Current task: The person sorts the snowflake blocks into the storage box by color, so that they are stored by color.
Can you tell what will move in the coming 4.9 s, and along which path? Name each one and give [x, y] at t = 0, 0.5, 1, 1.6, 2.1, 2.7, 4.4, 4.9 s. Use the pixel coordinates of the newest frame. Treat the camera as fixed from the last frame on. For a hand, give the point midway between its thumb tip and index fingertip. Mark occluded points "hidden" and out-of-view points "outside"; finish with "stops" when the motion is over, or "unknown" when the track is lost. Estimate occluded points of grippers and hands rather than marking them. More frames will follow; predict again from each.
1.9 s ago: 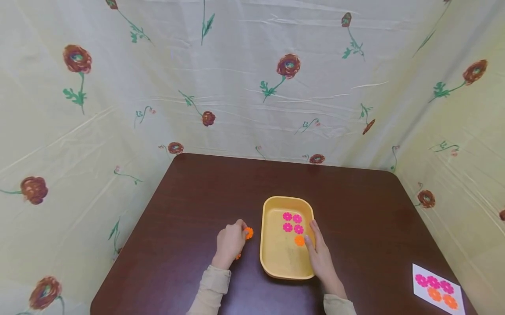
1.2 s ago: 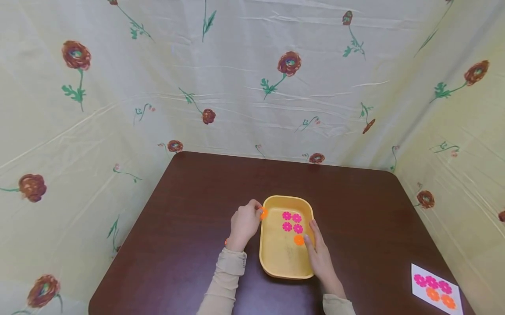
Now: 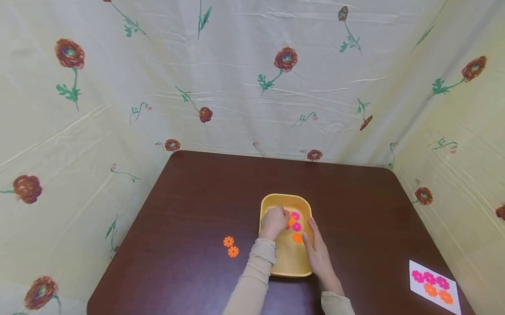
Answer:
orange snowflake block: [290, 221] [287, 234] stops
orange snowflake block: [228, 242] [228, 242] [228, 242] [228, 242] [228, 242] [228, 242] [232, 240] [236, 233]
left hand: [279, 217] [276, 228] [276, 229] [278, 227] [262, 210] [227, 222] [222, 236] [227, 231]

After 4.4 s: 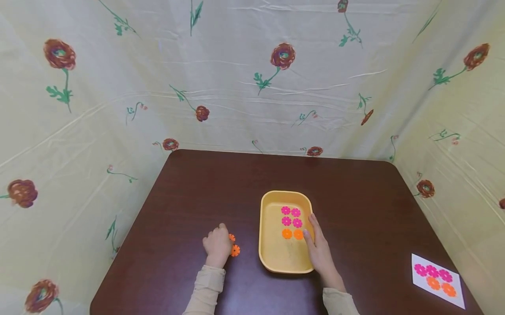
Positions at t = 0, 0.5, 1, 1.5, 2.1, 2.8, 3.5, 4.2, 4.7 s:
orange snowflake block: [231, 239] [235, 232] [252, 214] [280, 212] [295, 229] [298, 246] stops
left hand: [222, 236] [226, 230] [242, 213] [269, 209] [284, 224] [289, 238] [291, 237] [290, 232] [291, 225]

